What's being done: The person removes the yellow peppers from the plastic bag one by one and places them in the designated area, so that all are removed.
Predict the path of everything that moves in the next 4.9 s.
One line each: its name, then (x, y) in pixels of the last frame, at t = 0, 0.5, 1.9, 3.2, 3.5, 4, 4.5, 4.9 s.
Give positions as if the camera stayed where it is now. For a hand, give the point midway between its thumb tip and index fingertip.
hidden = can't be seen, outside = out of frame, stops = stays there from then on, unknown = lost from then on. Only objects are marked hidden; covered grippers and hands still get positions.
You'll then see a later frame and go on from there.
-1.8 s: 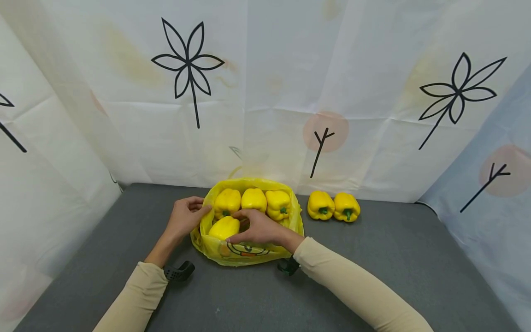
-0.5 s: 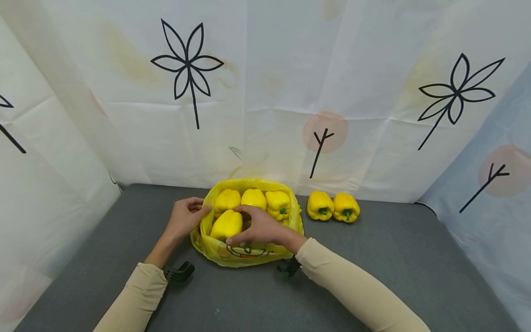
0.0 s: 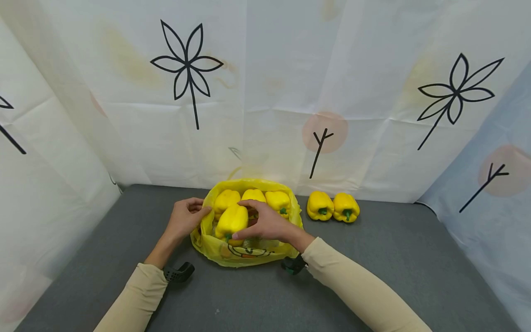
yellow bell pepper: (231, 222) (236, 220) (251, 216) (277, 211) (284, 209) (292, 209) (303, 209) (310, 209)
right hand: (233, 220) (238, 216) (254, 211) (280, 208) (286, 207) (295, 206) (306, 207) (313, 206)

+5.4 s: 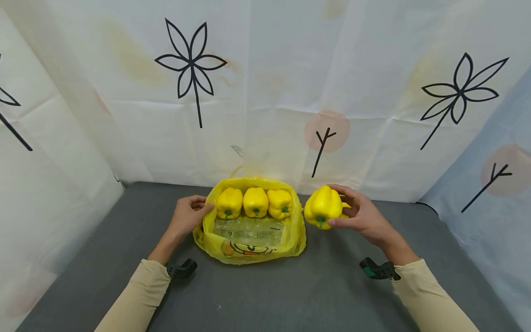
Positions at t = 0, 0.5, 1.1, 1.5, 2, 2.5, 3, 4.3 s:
yellow bell pepper: (323, 207) (332, 205) (344, 203) (355, 199) (368, 196) (377, 196) (382, 198) (373, 212)
right hand: (326, 204) (335, 202) (348, 199) (358, 195) (370, 192) (381, 192) (387, 194) (376, 207)

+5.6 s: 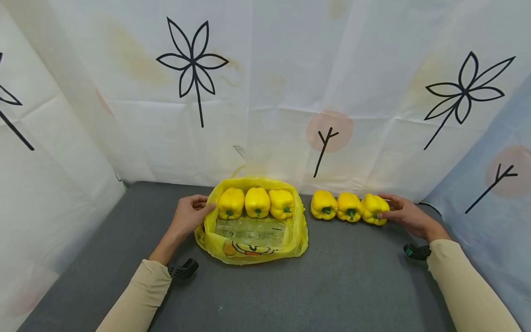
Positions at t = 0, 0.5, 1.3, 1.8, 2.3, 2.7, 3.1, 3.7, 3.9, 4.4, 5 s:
right hand: (378, 205) (378, 205) (384, 205) (392, 204) (396, 201) (394, 200) (390, 199) (381, 198) (377, 197) (365, 198) (352, 197)

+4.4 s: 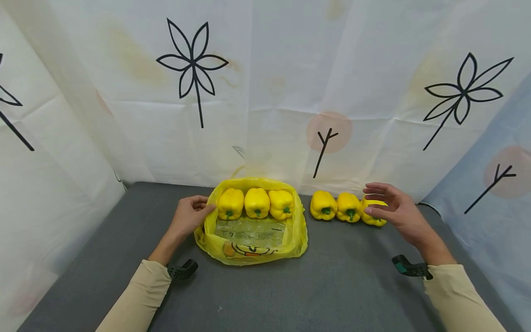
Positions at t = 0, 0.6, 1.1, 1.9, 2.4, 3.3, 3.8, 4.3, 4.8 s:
right hand: (364, 198) (351, 198) (343, 197) (334, 196) (327, 195) (307, 194) (294, 194) (287, 192) (283, 193)

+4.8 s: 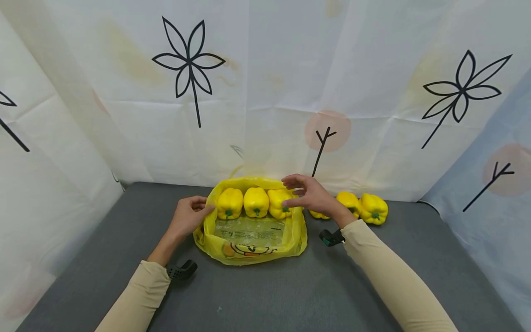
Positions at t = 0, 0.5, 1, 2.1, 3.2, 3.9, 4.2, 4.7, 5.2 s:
right hand: (281, 192) (280, 193) (280, 194) (279, 197) (276, 202) (277, 204) (276, 203) (278, 200) (283, 197)

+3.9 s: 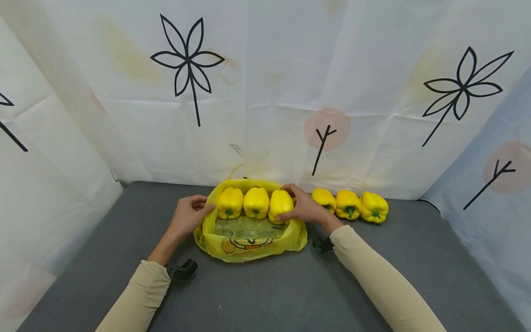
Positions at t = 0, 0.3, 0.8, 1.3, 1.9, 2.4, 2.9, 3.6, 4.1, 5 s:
yellow bell pepper: (280, 206) (281, 206) (282, 202) (286, 200) (296, 200) (308, 204) (317, 209) (331, 217) (336, 220) (330, 230)
right hand: (277, 203) (276, 202) (278, 199) (283, 196) (292, 198) (303, 202) (312, 206) (327, 212) (332, 215) (327, 226)

